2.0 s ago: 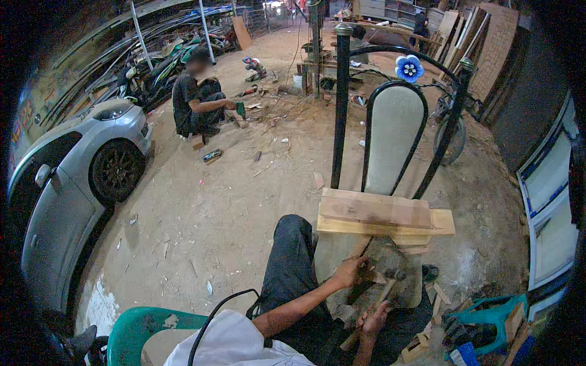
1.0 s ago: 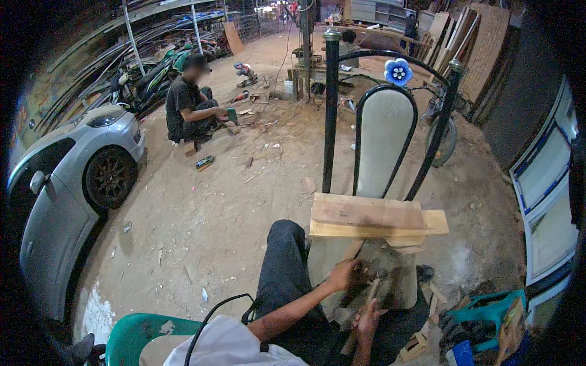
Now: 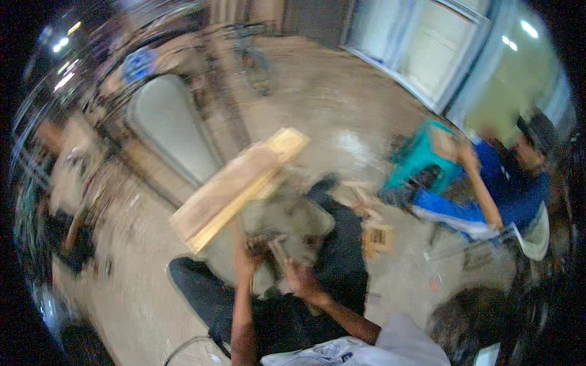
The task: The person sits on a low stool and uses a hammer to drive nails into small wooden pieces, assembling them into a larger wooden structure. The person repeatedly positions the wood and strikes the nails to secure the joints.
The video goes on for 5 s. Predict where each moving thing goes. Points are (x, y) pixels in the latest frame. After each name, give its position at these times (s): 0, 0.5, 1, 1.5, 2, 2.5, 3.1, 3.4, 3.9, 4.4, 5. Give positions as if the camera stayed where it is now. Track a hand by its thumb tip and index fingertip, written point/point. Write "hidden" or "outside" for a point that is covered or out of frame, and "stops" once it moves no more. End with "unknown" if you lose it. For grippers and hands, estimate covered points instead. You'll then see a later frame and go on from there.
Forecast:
wooden-handled hammer: (286, 263) (279, 261) (281, 260) (294, 258) (306, 255) (306, 257) (306, 255) (307, 255) (309, 252) (292, 265) (290, 267)
reddish-brown wooden plank: (224, 189) (224, 189) (224, 189) (224, 189) (224, 189) (235, 180) (249, 199) (271, 210) (279, 234) (284, 236) (286, 235)
short brown wooden slat: (238, 231) (242, 229) (241, 228) (240, 229) (218, 210) hidden hidden hidden (245, 234) (237, 246) hidden
long mitred wooden slat: hidden hidden hidden hidden (240, 215) (217, 196) (231, 218) (250, 232) (267, 253) (271, 259) (270, 260)
left hand: (262, 252)/(253, 241) (259, 250)/(250, 245) (260, 248)/(248, 244) (263, 254)/(251, 246) (239, 232)/(228, 224) (209, 183)/(195, 179) (237, 208)/(215, 203) (257, 224)/(234, 213) (272, 250)/(247, 239) (271, 251)/(254, 241) (264, 252)/(252, 243)
right hand: (285, 266)/(286, 270) (277, 267)/(277, 255) (280, 261)/(283, 271) (296, 261)/(295, 276) (311, 250)/(304, 271) (310, 252)/(305, 271) (311, 251)/(304, 271) (314, 250)/(306, 268) (315, 251)/(306, 269) (294, 270)/(297, 281) (292, 265)/(292, 287)

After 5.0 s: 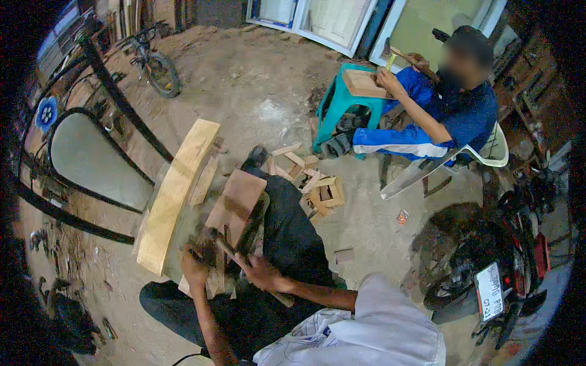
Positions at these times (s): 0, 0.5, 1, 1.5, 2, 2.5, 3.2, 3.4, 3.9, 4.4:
wooden-handled hammer: (236, 257) (237, 254) (231, 258) (232, 256) (243, 250) (266, 230) (276, 231) (276, 231) (257, 239) (249, 246)
long mitred wooden slat: (221, 256) (222, 257) (221, 259) (220, 259) (226, 258) (234, 247) (227, 242) (228, 240) (225, 254) (224, 258)
left hand: (212, 250)/(198, 246) (212, 249)/(197, 241) (217, 247)/(202, 240) (212, 249)/(198, 246) (213, 252)/(202, 245) (238, 238)/(226, 222) (227, 248)/(207, 231) (230, 249)/(209, 231) (217, 245)/(199, 237) (217, 240)/(202, 243)
right hand: (236, 255)/(249, 275) (237, 252)/(249, 273) (232, 266)/(233, 260) (232, 259)/(242, 264) (245, 246)/(255, 268) (265, 227)/(270, 246) (275, 222)/(278, 240) (272, 223)/(277, 241) (259, 236)/(263, 257) (249, 244)/(260, 261)

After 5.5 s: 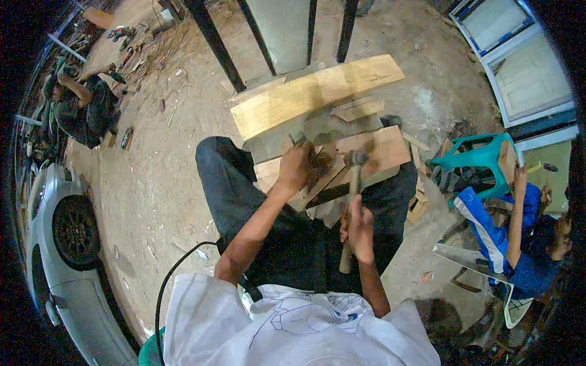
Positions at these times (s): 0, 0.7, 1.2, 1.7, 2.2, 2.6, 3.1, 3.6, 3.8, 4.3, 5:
wooden-handled hammer: (353, 196) (346, 199) (350, 197) (359, 195) (368, 188) (356, 194) (364, 197) (356, 196) (356, 197) (357, 194) (365, 198)
long mitred wooden slat: (319, 185) (315, 186) (322, 184) (334, 182) (336, 177) (326, 183) (324, 175) (303, 180) (309, 176) (304, 180) (311, 183)
left hand: (326, 161)/(309, 153) (329, 163)/(311, 157) (330, 163)/(313, 153) (333, 163)/(324, 148) (335, 160)/(326, 143) (325, 162)/(316, 146) (306, 150)/(318, 144) (316, 147)/(320, 142) (314, 150)/(321, 149) (308, 143)/(321, 160) (312, 152)/(324, 166)
right hand: (354, 200)/(344, 210) (344, 208)/(339, 222) (352, 204)/(339, 222) (367, 196)/(352, 213) (375, 192)/(360, 207) (364, 191)/(353, 211) (372, 191)/(356, 207) (362, 192)/(350, 209) (361, 192)/(348, 207) (364, 190)/(350, 206) (377, 196)/(355, 209)

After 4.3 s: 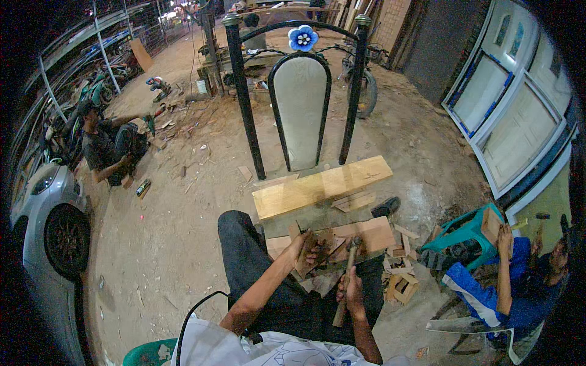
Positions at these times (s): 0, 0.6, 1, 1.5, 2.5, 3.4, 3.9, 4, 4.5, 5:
wooden-handled hammer: (349, 270) (355, 272) (369, 267) (359, 281) (359, 274) (365, 275) (355, 275) stops
long mitred wooden slat: (305, 258) (310, 261) (316, 262) (314, 267) (324, 256) (321, 259) (324, 258) (323, 257) (324, 256) (325, 252)
pale mitred wooden slat: hidden hidden (331, 244) (330, 245) (319, 244) (323, 240) (321, 238) (321, 238) (319, 240) (316, 243)
left hand: (311, 229)/(321, 242) (314, 236)/(322, 248) (322, 244)/(326, 256) (331, 240)/(335, 257) (327, 241)/(327, 241) (322, 253)/(320, 245) stops
right hand: (355, 267)/(342, 280) (365, 269)/(347, 282) (364, 286)/(355, 292) (358, 296)/(359, 291) (362, 275)/(354, 290) (370, 276)/(357, 291) (359, 276)/(349, 290) (358, 276)/(349, 290) (353, 276)/(348, 285) (360, 288)/(360, 284)

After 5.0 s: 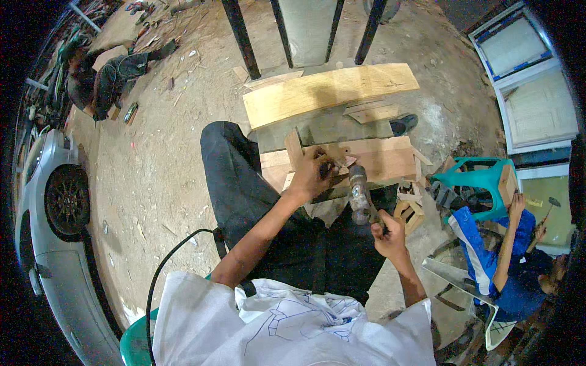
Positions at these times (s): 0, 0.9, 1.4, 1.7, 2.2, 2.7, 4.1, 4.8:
wooden-handled hammer: (368, 203) (370, 201) (356, 204) (353, 206) (355, 197) (349, 201) (338, 206) (336, 203)
long mitred wooden slat: (333, 172) (318, 179) (319, 172) (322, 170) (322, 170) (322, 173) (332, 163) (331, 167)
pale mitred wooden slat: (322, 157) (294, 163) (261, 159) (258, 159) (259, 160) (266, 157) (281, 145) (281, 145)
left hand: (332, 172)/(330, 164) (290, 181)/(284, 168) (305, 189)/(300, 177) (310, 187)/(304, 171) (309, 189)/(305, 180) (311, 189)/(307, 184) (310, 185)/(301, 177) (307, 185)/(301, 171)
right hand: (371, 225)/(371, 218) (369, 215)/(358, 226) (360, 215)/(348, 235) (357, 210)/(350, 231) (357, 209)/(345, 227) (346, 209)/(341, 232) (328, 224)/(334, 220) (328, 222)/(332, 215)

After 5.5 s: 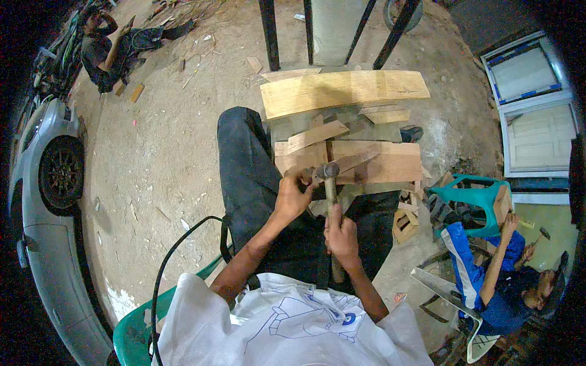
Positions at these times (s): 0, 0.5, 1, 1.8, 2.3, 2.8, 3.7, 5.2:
wooden-handled hammer: (332, 205) (337, 204) (338, 207) (350, 212) (364, 206) (347, 205) (359, 206) (350, 198)
left hand: (316, 183)/(309, 177) (316, 185)/(308, 174) (314, 188)/(307, 177) (317, 191)/(309, 167) (322, 183)/(320, 163) (326, 180)/(319, 163) (330, 176)/(325, 158) (327, 173)/(325, 158)
right hand: (327, 219)/(330, 213) (329, 219)/(330, 222) (324, 228)/(330, 216) (357, 213)/(341, 237) (366, 215)/(350, 234) (344, 210)/(335, 229) (365, 205)/(347, 226) (351, 204)/(346, 224)

